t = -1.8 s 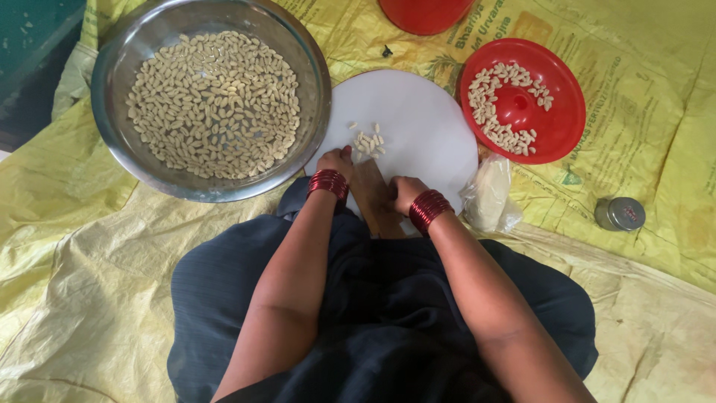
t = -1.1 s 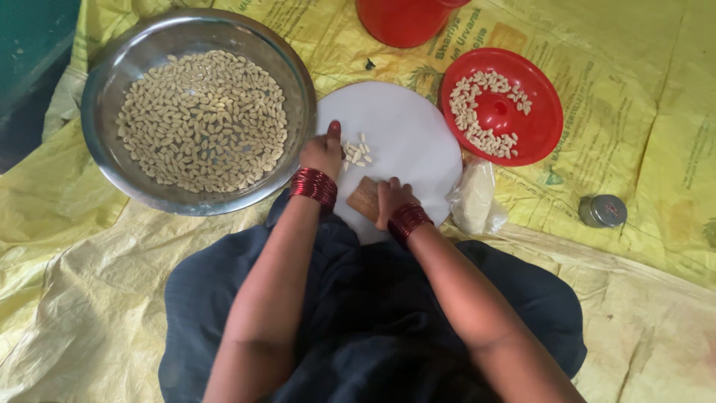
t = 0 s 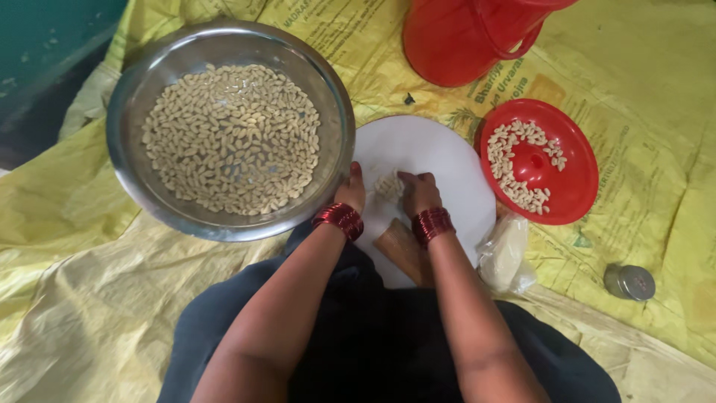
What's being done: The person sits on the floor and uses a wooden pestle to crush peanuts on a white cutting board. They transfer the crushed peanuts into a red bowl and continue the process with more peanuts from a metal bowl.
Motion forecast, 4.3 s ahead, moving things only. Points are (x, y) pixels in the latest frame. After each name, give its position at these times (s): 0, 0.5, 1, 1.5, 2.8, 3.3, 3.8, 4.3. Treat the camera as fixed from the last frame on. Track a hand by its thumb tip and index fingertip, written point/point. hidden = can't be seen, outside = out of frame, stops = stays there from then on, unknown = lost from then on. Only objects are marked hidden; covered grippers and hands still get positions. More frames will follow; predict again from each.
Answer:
handful of small pale pieces: (387, 185) (382, 191) (373, 202) (369, 211) (370, 206) (376, 187) (421, 166) (541, 138)
left hand: (356, 162)/(352, 174) (365, 173)/(369, 179) (359, 179)/(371, 185) (367, 183)/(373, 195) (360, 181)/(363, 201) (358, 161)/(378, 160) (369, 149)/(382, 129) (406, 190)/(405, 173)
right hand: (410, 188)/(400, 173) (398, 192)/(388, 180) (389, 197)/(375, 188) (410, 188)/(401, 167) (372, 215)/(368, 196) (410, 166)/(392, 164) (436, 155)/(429, 132) (563, 130)/(567, 100)

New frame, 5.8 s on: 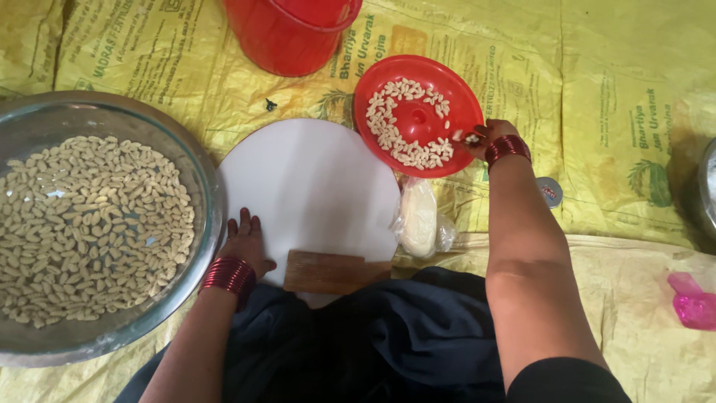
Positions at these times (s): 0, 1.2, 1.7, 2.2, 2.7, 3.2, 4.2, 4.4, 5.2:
dough lump in clear plastic wrap: (420, 218) (420, 218) (418, 212) (348, 238) (293, 230) (293, 221) (286, 235) stops
left hand: (274, 266)/(254, 215) (274, 263)/(253, 215) (286, 259)/(269, 225) (333, 280)/(313, 222) (306, 252)/(297, 243) (288, 250)/(279, 234) (324, 247)/(320, 246) (288, 243)/(282, 241) (269, 225)/(278, 230)
right hand: (493, 123)/(482, 122) (446, 164)/(452, 163) (435, 217)/(442, 212) (362, 193)/(362, 200) (342, 217)/(339, 209) (328, 235)/(336, 219) (352, 274)/(357, 261) (390, 247)/(395, 237) (341, 285)/(333, 284)

